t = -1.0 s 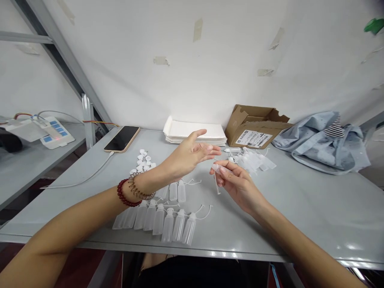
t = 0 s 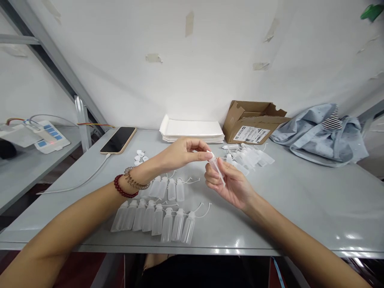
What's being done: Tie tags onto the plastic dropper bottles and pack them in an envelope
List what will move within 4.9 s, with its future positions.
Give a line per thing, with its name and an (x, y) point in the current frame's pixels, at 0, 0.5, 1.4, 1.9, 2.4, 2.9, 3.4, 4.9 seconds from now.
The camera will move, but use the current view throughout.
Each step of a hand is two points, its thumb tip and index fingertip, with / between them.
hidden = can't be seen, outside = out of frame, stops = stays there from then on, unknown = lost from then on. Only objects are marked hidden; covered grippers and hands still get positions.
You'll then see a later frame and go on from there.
left hand: (214, 157)/(212, 156) (215, 159)/(196, 171) (213, 159)/(196, 174) (212, 166)/(199, 176) (213, 164)/(196, 176) (212, 171)/(209, 173) (215, 167)/(196, 181) (148, 165)/(155, 167)
right hand: (216, 157)/(216, 169) (211, 165)/(208, 165) (203, 174)/(215, 166) (214, 161)/(218, 170) (209, 175)/(219, 170) (214, 161)/(216, 172) (217, 164)/(224, 169) (180, 205)/(174, 180)

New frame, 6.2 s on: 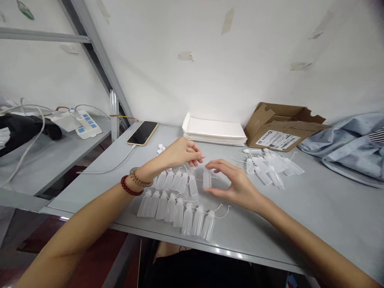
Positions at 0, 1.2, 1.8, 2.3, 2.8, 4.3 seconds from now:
translucent dropper bottle with string tie: (207, 179) (241, 160) (239, 154) (239, 159) (236, 165) (237, 167)
small white bottle cap: hidden (227, 151) (228, 147) (231, 154) (229, 157) (230, 159)
left hand: (206, 157)/(203, 159) (234, 144)/(227, 156) (234, 144)/(230, 150) (235, 155)/(231, 156) (234, 163)/(236, 156) (235, 159)/(226, 166)
right hand: (206, 189)/(204, 169) (250, 166)/(248, 154) (251, 157)/(244, 149) (238, 159)/(229, 163) (240, 157)/(233, 174) (238, 159)/(238, 178)

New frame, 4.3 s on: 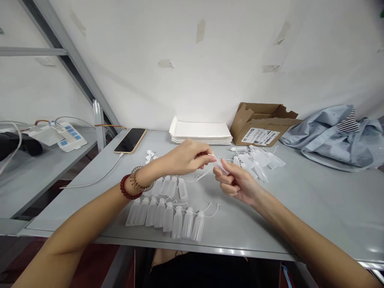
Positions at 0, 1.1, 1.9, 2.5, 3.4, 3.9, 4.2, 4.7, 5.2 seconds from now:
translucent dropper bottle with string tie: (182, 190) (182, 190) (182, 190) (182, 190) (190, 180) (204, 168) (216, 165) (223, 171) (226, 170)
small white bottle cap: hidden hidden hidden hidden (164, 153) (190, 158) (210, 162) (215, 165) (217, 161)
left hand: (217, 159)/(210, 166) (220, 157)/(200, 170) (153, 153)/(148, 152) (158, 153)/(153, 153) (167, 148)/(165, 151) (198, 159)/(195, 164) (214, 164)/(212, 156) (220, 171)/(217, 164) (220, 167)/(223, 154)
right hand: (221, 158)/(222, 177) (216, 166)/(223, 179) (251, 152)/(259, 157) (179, 205)/(181, 179) (191, 185)/(185, 179) (204, 171)/(201, 168) (216, 162)/(214, 161) (219, 159)/(220, 165) (220, 158)/(222, 169)

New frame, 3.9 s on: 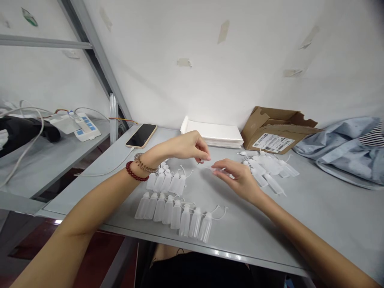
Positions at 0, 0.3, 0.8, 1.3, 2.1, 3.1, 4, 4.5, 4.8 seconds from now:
translucent dropper bottle with string tie: (216, 170) (230, 167) (237, 174) (240, 173) (237, 176) (237, 175) (263, 158) hidden hidden
small white bottle cap: (202, 158) (224, 164) (228, 168) (230, 164) (228, 170) (232, 173) hidden hidden hidden
left hand: (211, 160)/(207, 164) (228, 167)/(225, 158) (234, 174)/(231, 167) (234, 170)/(237, 156) (234, 173)/(226, 175) (240, 175)/(219, 184) (186, 148)/(180, 151) (165, 153)/(164, 151) (167, 151)/(165, 151)
right hand: (215, 173)/(212, 169) (229, 164)/(226, 163) (233, 161)/(233, 168) (234, 160)/(235, 172) (233, 164)/(232, 168) (234, 164)/(235, 165) (259, 151)/(262, 147) (265, 156)/(276, 157) (208, 247)/(208, 211)

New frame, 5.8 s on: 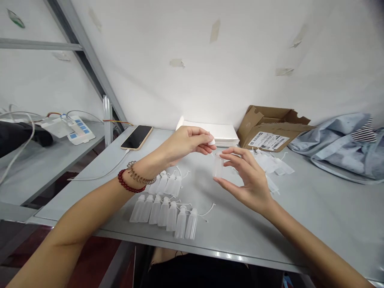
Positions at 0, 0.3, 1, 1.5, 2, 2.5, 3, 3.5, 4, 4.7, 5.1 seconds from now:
translucent dropper bottle with string tie: (218, 166) (217, 172) (217, 169) (219, 169) (222, 172) (223, 169) (222, 172) (225, 181) (219, 174) stops
small white bottle cap: (212, 142) (216, 153) (215, 156) (216, 159) (219, 160) (222, 163) (219, 168) (221, 172) (214, 169) stops
left hand: (215, 138)/(216, 143) (219, 149)/(219, 157) (218, 149)/(217, 155) (220, 154)/(217, 158) (222, 154)/(220, 159) (225, 157)/(224, 157) (221, 165)/(216, 166) (221, 169)/(226, 165) (221, 162)/(201, 172) (223, 165)/(214, 170) (220, 163)/(201, 169)
right hand: (218, 177)/(218, 156) (218, 183)/(216, 164) (220, 179)/(215, 169) (220, 179)/(216, 181) (226, 173)/(233, 174) (223, 175)/(230, 178) (221, 179)/(229, 181) (227, 181)/(234, 177) (219, 177)/(231, 179) (225, 174)/(236, 175) (220, 177)/(232, 180)

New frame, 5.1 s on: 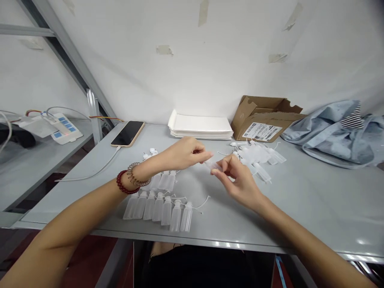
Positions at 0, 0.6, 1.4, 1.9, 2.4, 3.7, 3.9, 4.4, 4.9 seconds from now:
translucent dropper bottle with string tie: (186, 218) (186, 218) (186, 218) (186, 218) (186, 218) (186, 218) (186, 218) (186, 218) (211, 169)
left hand: (213, 155)/(194, 163) (215, 157)/(205, 163) (216, 154)/(202, 169) (216, 162)/(204, 173) (211, 160)/(214, 156) (155, 150)/(154, 150) (158, 146)/(156, 146) (167, 143)/(167, 144) (196, 158)/(198, 161)
right hand: (214, 169)/(226, 172) (217, 165)/(226, 167) (219, 166)/(226, 171) (220, 161)/(227, 166) (221, 157)/(226, 160) (192, 219)/(190, 199) (182, 242)/(182, 201) (184, 236)/(184, 191) (211, 180)/(210, 159)

